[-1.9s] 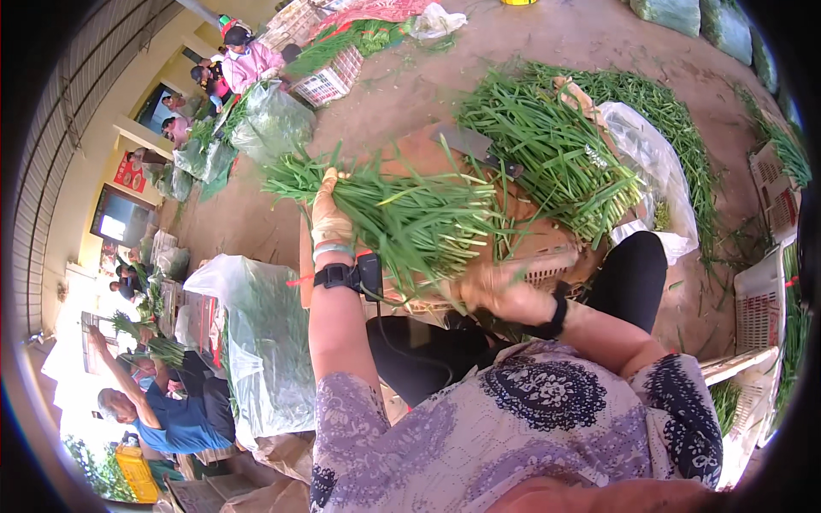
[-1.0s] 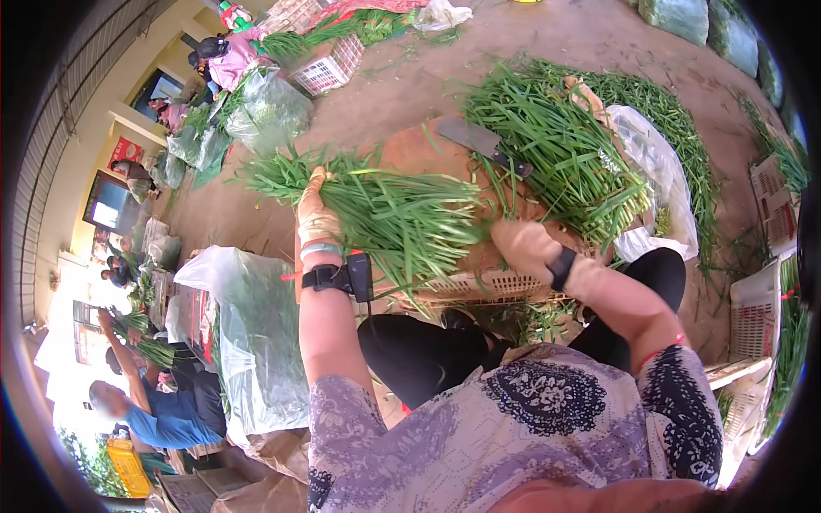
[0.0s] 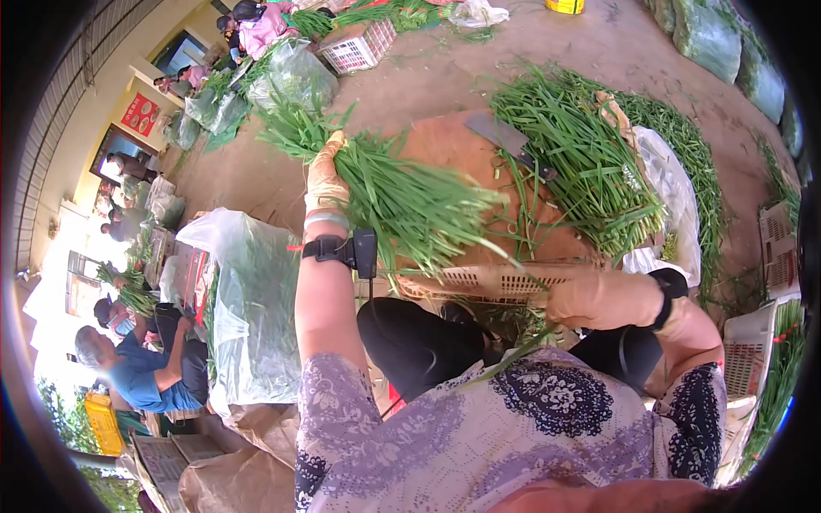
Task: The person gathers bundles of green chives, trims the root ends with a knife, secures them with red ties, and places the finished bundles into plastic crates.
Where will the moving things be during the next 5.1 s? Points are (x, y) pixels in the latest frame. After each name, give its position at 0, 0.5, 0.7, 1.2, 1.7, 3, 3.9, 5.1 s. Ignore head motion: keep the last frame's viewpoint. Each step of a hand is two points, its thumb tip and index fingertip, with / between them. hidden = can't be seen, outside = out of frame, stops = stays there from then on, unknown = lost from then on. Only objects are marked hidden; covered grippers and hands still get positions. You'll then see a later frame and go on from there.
large bunch of green chives: (385, 192) (389, 168) (406, 155) (394, 125) (376, 94) (388, 84) (423, 106) (480, 174)
left hand: (339, 136)/(342, 136) (331, 111)/(343, 116) (329, 108)/(343, 114) (342, 90)/(340, 93) (293, 50)/(299, 53) (321, 12)/(326, 12) (419, 55)/(423, 54) (530, 262)/(531, 248)
right hand: (562, 318)/(551, 311) (514, 216)/(505, 197) (484, 249)/(474, 238) (440, 312)/(431, 268) (488, 264)/(494, 264) (462, 188)/(459, 169) (458, 174)/(487, 98) (552, 201)/(553, 189)

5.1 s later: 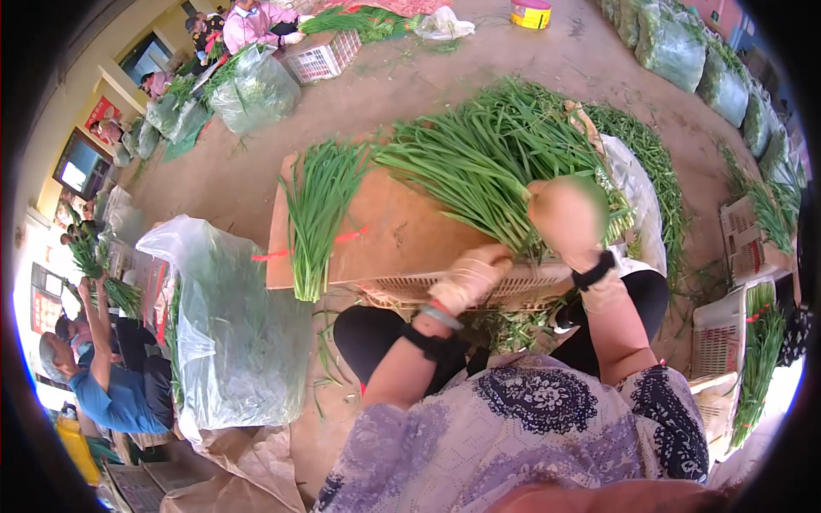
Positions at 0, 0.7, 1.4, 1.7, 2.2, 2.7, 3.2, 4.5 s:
large bunch of green chives: (464, 173) (481, 203) stops
small bunch of sorted chives: hidden hidden (402, 229) (419, 216) (427, 236) (410, 219) (392, 234) (418, 196)
left hand: (509, 261)/(508, 248) (464, 231)/(468, 228) (418, 238)/(430, 231) (435, 242)/(446, 226) (450, 253)/(456, 238) (422, 235)/(419, 219) (414, 239)/(430, 237) (453, 235)/(448, 220)
right hand: (531, 200)/(532, 188) (497, 235)/(506, 227) (534, 331)/(535, 328) (475, 277)/(476, 269) (473, 278)/(464, 281) (490, 292)/(487, 296) (510, 239)/(516, 234) (561, 242)/(554, 231)

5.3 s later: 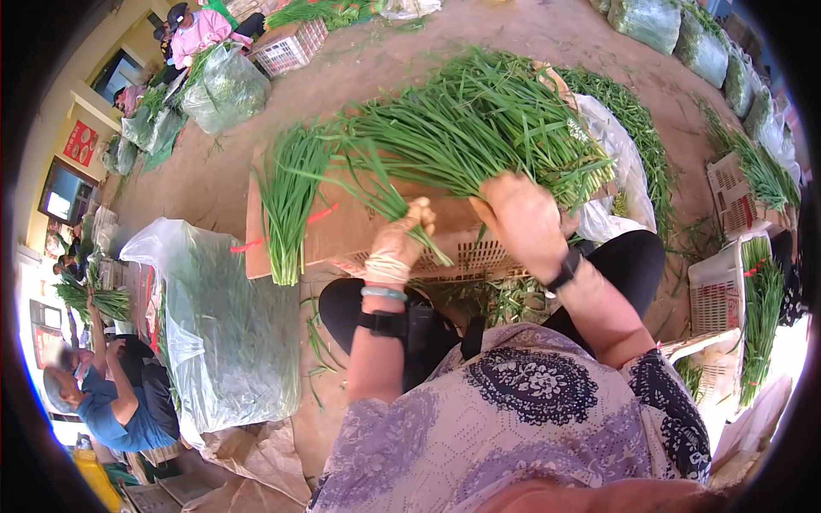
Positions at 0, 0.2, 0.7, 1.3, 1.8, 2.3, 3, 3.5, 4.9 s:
small bunch of sorted chives: (387, 195) (384, 196) (414, 206) (392, 189) (362, 195) (361, 196) (375, 188) (395, 190) (382, 190)
left hand: (416, 206)/(423, 199) (414, 210)/(422, 204) (439, 213)/(446, 205) (418, 193)/(422, 185) (397, 194)/(398, 186) (404, 192)/(404, 185) (408, 199)/(410, 192) (428, 208)/(438, 202) (415, 214)/(412, 216)
right hand: (509, 193)/(519, 202) (525, 152)/(539, 167) (458, 258)/(461, 257) (546, 182)/(544, 144) (510, 278)/(506, 260) (456, 249)/(451, 229) (513, 186)/(523, 188) (465, 275)/(479, 274) (500, 159)/(496, 157)

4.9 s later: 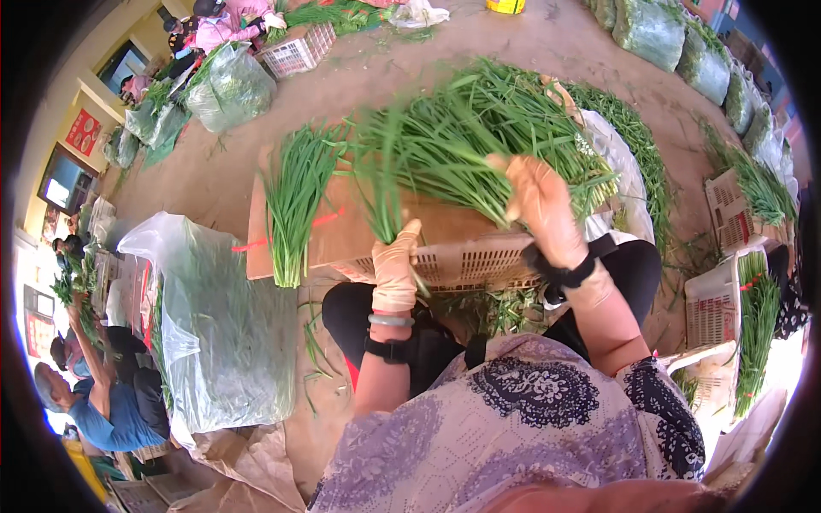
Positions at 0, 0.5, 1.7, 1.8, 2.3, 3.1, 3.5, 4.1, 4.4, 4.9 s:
small bunch of sorted chives: (385, 199) (400, 200) (384, 193) (405, 195) (382, 200) (377, 207) (393, 199) (362, 187) (390, 212) (404, 206)
left hand: (418, 224)/(414, 225) (426, 218)/(431, 202) (413, 212)/(423, 209) (428, 214)/(443, 208) (406, 217)/(434, 218) (409, 223)/(415, 210) (417, 215)/(434, 208) (414, 219)/(405, 199) (424, 229)/(430, 215) (433, 227)/(442, 226)
right hand: (506, 170)/(501, 169) (476, 303)/(477, 324) (505, 182)/(509, 184) (473, 237)/(482, 240) (490, 202)/(503, 200) (482, 220)/(492, 211) (467, 238)/(474, 221) (630, 206)/(633, 184) (492, 219)/(508, 211) (466, 255)/(473, 253)

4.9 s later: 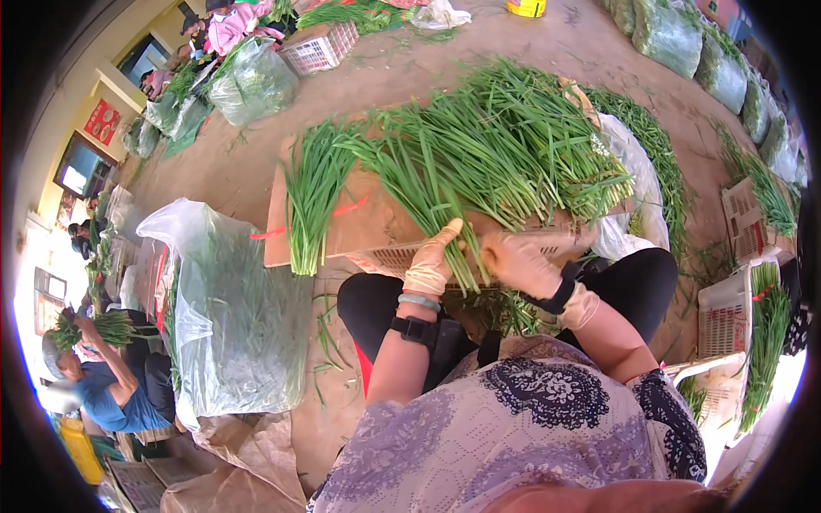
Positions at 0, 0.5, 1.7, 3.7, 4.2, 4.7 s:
small bunch of sorted chives: (423, 199) (415, 202) (398, 208) (391, 192) (373, 203) (375, 205)
left hand: (450, 221)/(459, 221) (449, 217)/(447, 209) (435, 232)/(441, 226) (426, 217)/(426, 201) (415, 227)/(407, 200) (414, 225)/(404, 198)
right hand: (482, 249)/(488, 247) (620, 259)/(623, 255) (480, 270)/(480, 279) (664, 192)/(667, 188) (522, 203)/(526, 198) (570, 184)/(573, 178)

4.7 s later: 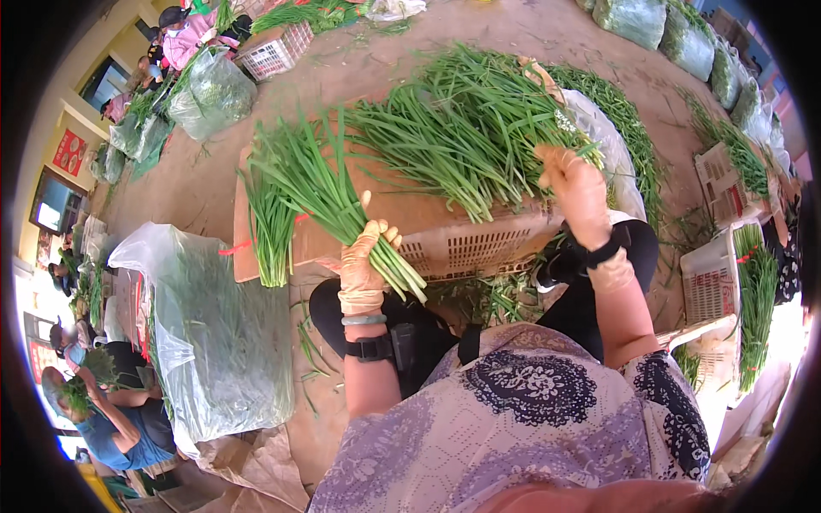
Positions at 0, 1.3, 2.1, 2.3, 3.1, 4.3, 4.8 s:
small bunch of sorted chives: (336, 208) (350, 210) (316, 223) (319, 217) (349, 209) (343, 206) (373, 189)
left hand: (378, 225)/(367, 197) (376, 225)/(378, 214) (349, 234)/(348, 206) (349, 235)/(351, 208) (384, 222)/(390, 203) (381, 221)/(379, 197) (398, 200)/(405, 192)
right hand: (537, 166)/(540, 159) (456, 270)/(460, 260) (491, 151)/(488, 165) (504, 160)/(524, 161) (436, 232)/(441, 224) (464, 184)/(458, 191) (463, 261)/(466, 259)

